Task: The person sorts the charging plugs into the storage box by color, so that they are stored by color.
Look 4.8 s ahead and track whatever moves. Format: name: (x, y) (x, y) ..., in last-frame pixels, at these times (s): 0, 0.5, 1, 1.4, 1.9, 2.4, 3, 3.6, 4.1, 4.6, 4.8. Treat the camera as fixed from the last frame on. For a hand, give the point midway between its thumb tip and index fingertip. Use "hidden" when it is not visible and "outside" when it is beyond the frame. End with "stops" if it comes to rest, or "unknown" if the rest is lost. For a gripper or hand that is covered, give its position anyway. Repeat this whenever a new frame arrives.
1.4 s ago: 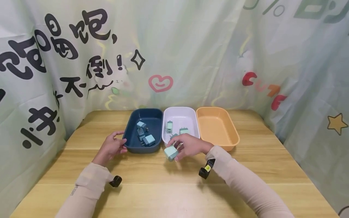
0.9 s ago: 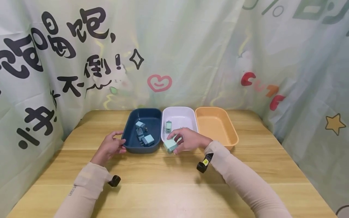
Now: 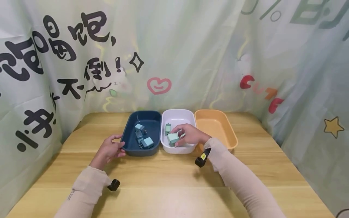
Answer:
mint green charging plug: (173, 139) (174, 132) (175, 128) (174, 131) stops
right hand: (176, 140) (177, 133) (177, 129) (180, 125) (185, 127) (200, 136) (224, 155) (240, 168) (238, 170) stops

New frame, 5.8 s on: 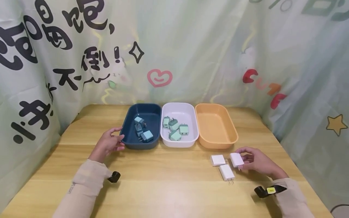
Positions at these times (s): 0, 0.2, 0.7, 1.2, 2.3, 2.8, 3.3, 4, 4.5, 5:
white charging plug: (237, 159) (236, 158) (234, 151) (232, 145) (223, 131) (218, 125) (214, 123) (214, 122) (204, 126) (204, 126)
right hand: (241, 162) (240, 159) (238, 153) (236, 146) (226, 132) (222, 127) (218, 124) (218, 123) (220, 122) (223, 130)

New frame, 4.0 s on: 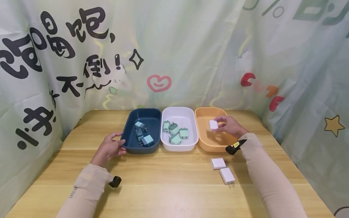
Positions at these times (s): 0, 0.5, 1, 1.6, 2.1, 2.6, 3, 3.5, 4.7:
white charging plug: (213, 125) (203, 129) stops
white charging plug: (227, 176) (227, 176) (227, 176) (227, 176) (227, 176) (227, 176) (227, 175) (227, 175) (227, 156)
right hand: (217, 126) (219, 125) (222, 132) (226, 143) (230, 156) (232, 170) (231, 172) (232, 177) (232, 158)

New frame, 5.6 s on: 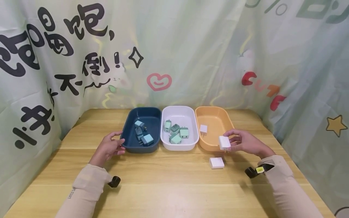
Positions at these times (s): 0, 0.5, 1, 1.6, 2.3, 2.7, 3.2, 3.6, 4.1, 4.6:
white charging plug: (225, 143) (223, 137) (221, 134) (219, 130) (217, 127) (217, 126) (211, 130) stops
right hand: (229, 145) (228, 139) (225, 136) (223, 132) (220, 129) (221, 128) (222, 127) (224, 128) (224, 133) (224, 142)

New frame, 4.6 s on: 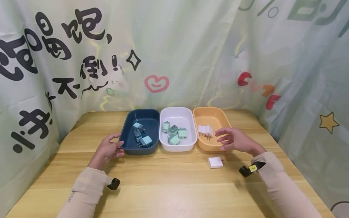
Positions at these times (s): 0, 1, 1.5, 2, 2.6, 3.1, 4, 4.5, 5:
white charging plug: (215, 162) (215, 162) (215, 163) (216, 161) (217, 154) (219, 147) (220, 136) (220, 130) (220, 126)
right hand: (221, 142) (222, 162) (219, 164) (220, 163) (222, 156) (224, 150) (225, 138) (225, 132) (224, 129)

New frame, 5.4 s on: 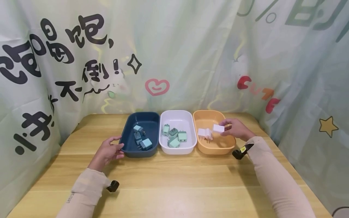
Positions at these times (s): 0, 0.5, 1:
white charging plug: (219, 128) (219, 138) (219, 138)

